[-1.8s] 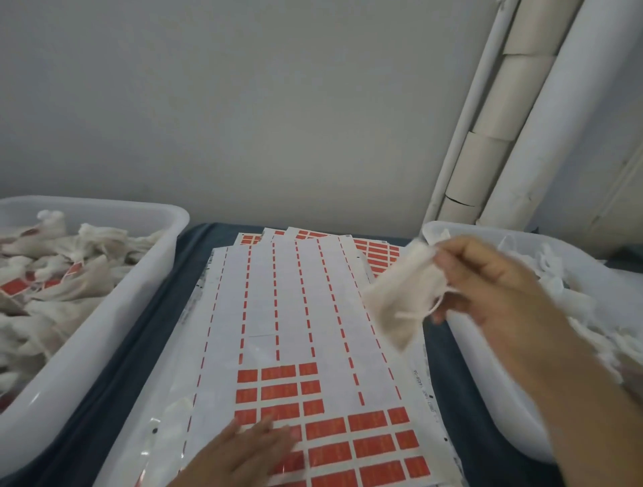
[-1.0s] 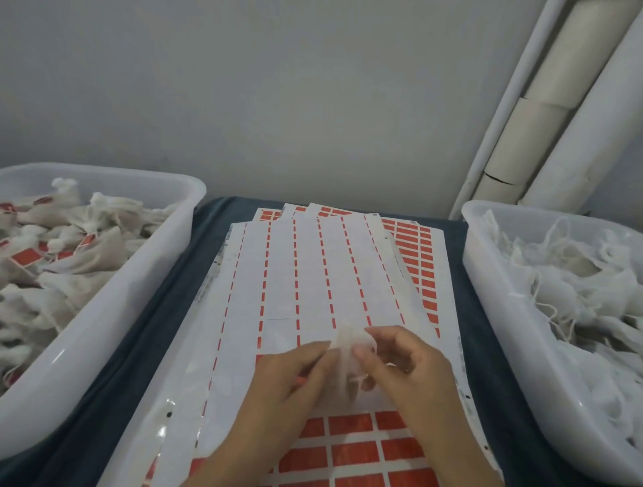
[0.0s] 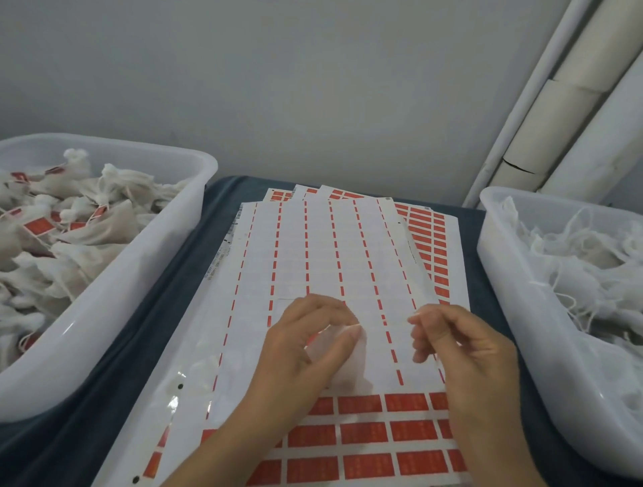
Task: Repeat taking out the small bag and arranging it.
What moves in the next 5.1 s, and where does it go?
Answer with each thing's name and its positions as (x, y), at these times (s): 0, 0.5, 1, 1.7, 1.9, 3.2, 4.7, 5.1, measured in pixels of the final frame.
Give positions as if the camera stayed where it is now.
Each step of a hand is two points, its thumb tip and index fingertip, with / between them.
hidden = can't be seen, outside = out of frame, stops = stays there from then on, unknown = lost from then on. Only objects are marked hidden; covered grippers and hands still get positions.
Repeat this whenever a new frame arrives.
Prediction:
small white drawstring bag: (340, 353) (324, 334) (345, 354) (382, 379) (384, 382) (385, 356) (260, 359) (244, 359)
left hand: (361, 330)/(369, 322) (316, 292)/(366, 315) (353, 334)/(341, 381) (373, 356)/(374, 364) (372, 356)/(375, 365) (337, 306)/(325, 290) (359, 354)/(357, 327) (346, 342)/(334, 302)
right hand: (424, 317)/(412, 321) (338, 361)/(329, 362) (355, 335)/(353, 340) (371, 333)/(377, 303) (372, 334)/(361, 323) (373, 327)/(355, 326) (410, 332)/(431, 305) (392, 356)/(396, 318)

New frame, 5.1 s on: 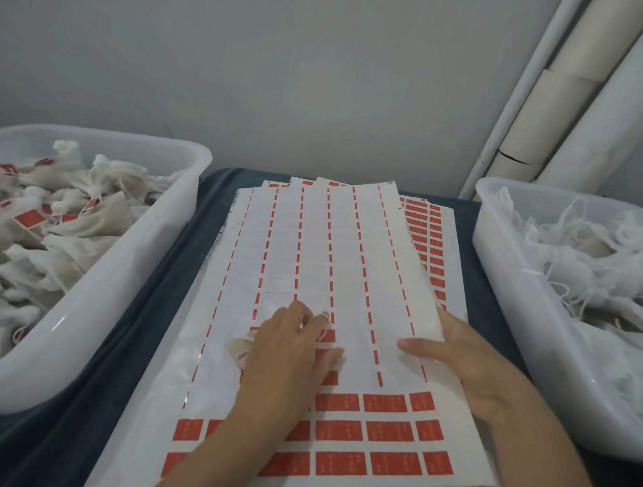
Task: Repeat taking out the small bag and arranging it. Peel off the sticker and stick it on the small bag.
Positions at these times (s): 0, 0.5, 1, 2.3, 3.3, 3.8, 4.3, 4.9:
small white drawstring bag: (242, 349) (247, 358) (259, 348) hidden hidden hidden hidden hidden
white sheet of red stickers: (312, 311) (317, 305) (327, 306) (334, 306) (333, 306) (334, 304) (325, 306) (337, 303)
left hand: (343, 331)/(331, 292) (359, 343)/(349, 311) (352, 341)/(357, 320) (353, 343)/(353, 338) (346, 359)/(351, 346) (364, 353)/(363, 333) (351, 346)/(357, 327) (358, 342)/(369, 327)
right hand: (389, 344)/(392, 308) (359, 327)/(382, 311) (359, 332)/(373, 314) (365, 343)/(372, 310) (366, 346)/(376, 319) (369, 348)/(371, 318) (360, 347)/(368, 317) (363, 345)/(361, 313)

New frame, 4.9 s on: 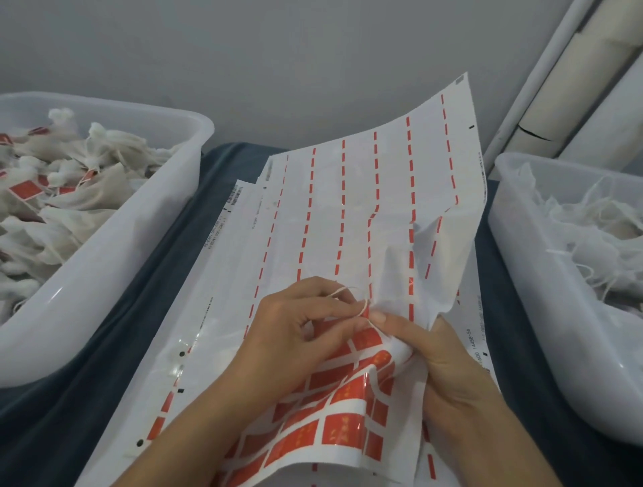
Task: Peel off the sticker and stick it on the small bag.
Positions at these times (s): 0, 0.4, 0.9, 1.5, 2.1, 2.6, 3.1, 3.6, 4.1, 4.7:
small white drawstring bag: hidden hidden hidden hidden hidden hidden (317, 312) (315, 314) (281, 290) (314, 313)
white sheet of red stickers: (350, 279) (344, 280) (349, 283) (344, 281) (343, 276) (344, 274) (340, 278) (323, 279) (336, 282) (336, 282)
red sticker: hidden hidden hidden (358, 317) (360, 315) (361, 317) (360, 327) (365, 332) (335, 310) (386, 303)
left hand: (370, 321)/(381, 306) (355, 339)/(351, 316) (363, 330)/(365, 318) (369, 313)/(375, 301) (369, 319)/(372, 308) (373, 315)/(375, 303) (372, 328)/(364, 320) (373, 330)/(366, 330) (343, 297)/(341, 281) (376, 305)/(396, 290)
right hand: (374, 325)/(371, 292) (369, 322)/(379, 284) (374, 328)/(383, 294) (371, 321)/(378, 286) (377, 317)/(379, 293) (375, 321)/(374, 305) (368, 333)/(367, 314) (371, 328)/(361, 306) (389, 281)/(478, 218) (394, 294)/(398, 285)

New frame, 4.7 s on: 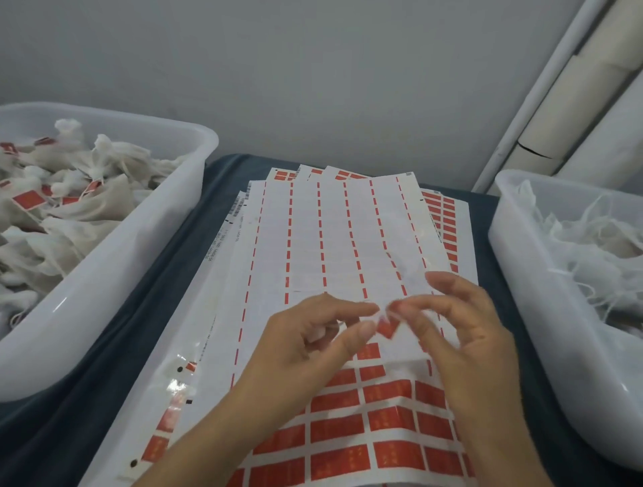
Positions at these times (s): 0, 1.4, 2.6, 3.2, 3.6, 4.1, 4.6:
small white drawstring bag: (316, 334) (306, 335) (294, 328) (296, 331) (297, 348) (297, 372) (298, 398)
red sticker: (389, 322) (387, 334) (363, 325) (368, 326) (369, 328) (362, 315) (369, 316)
left hand: (380, 328)/(400, 311) (357, 326)/(364, 334) (359, 319)/(364, 320) (361, 323)/(361, 327) (372, 336)/(386, 299) (357, 312)/(371, 314) (360, 316)/(376, 310)
right hand: (397, 313)/(400, 304) (389, 333)/(377, 321) (386, 322)/(394, 268) (392, 323)/(377, 320) (396, 327)/(375, 324) (413, 307)/(417, 273) (380, 336)/(361, 313)

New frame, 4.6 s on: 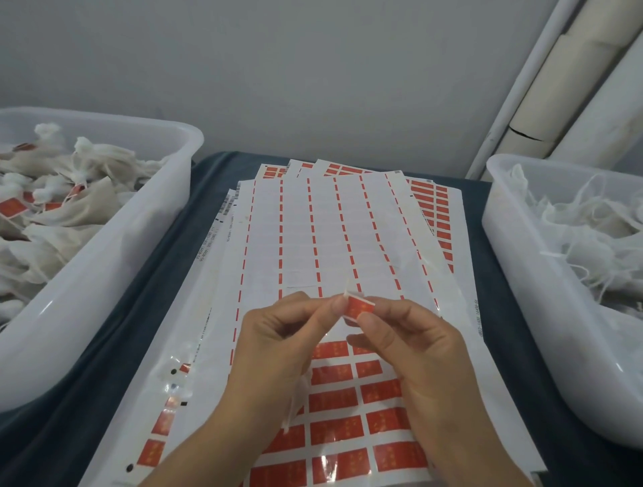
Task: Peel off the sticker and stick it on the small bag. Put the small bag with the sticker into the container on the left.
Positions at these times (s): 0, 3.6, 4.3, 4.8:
small white drawstring bag: (299, 394) (2, 225) stops

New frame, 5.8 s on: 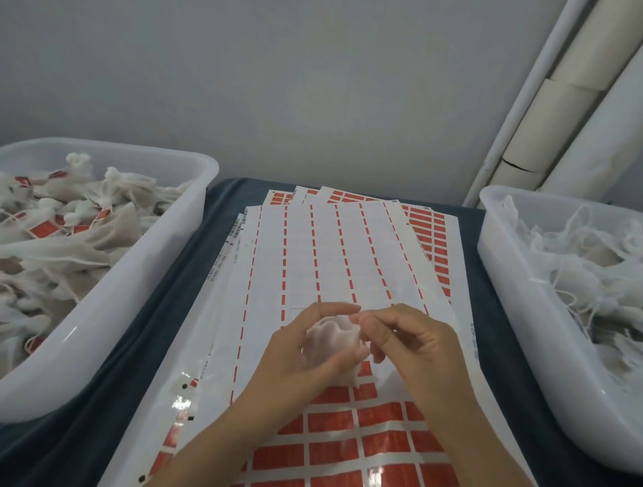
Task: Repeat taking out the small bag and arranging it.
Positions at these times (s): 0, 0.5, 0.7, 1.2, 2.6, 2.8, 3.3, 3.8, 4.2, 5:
small white drawstring bag: (333, 346) (346, 354) (350, 352) (298, 317) (352, 356) (357, 359) (345, 373) (364, 347) (359, 345) (354, 346)
left hand: (371, 334)/(365, 305) (359, 321)/(364, 318) (321, 305)/(346, 356) (308, 300)/(318, 335) (350, 342)/(357, 338) (354, 341)/(344, 324) (338, 329)/(337, 301) (370, 341)/(363, 331) (357, 337)/(357, 331) (342, 341)/(339, 336)
right hand: (366, 324)/(355, 319) (416, 295)/(399, 297) (404, 303)/(388, 293) (361, 328)/(350, 327) (346, 345)/(332, 322) (354, 336)/(337, 328) (349, 339)/(318, 350) (363, 321)/(342, 332) (357, 327)/(334, 337) (353, 325)/(331, 323)

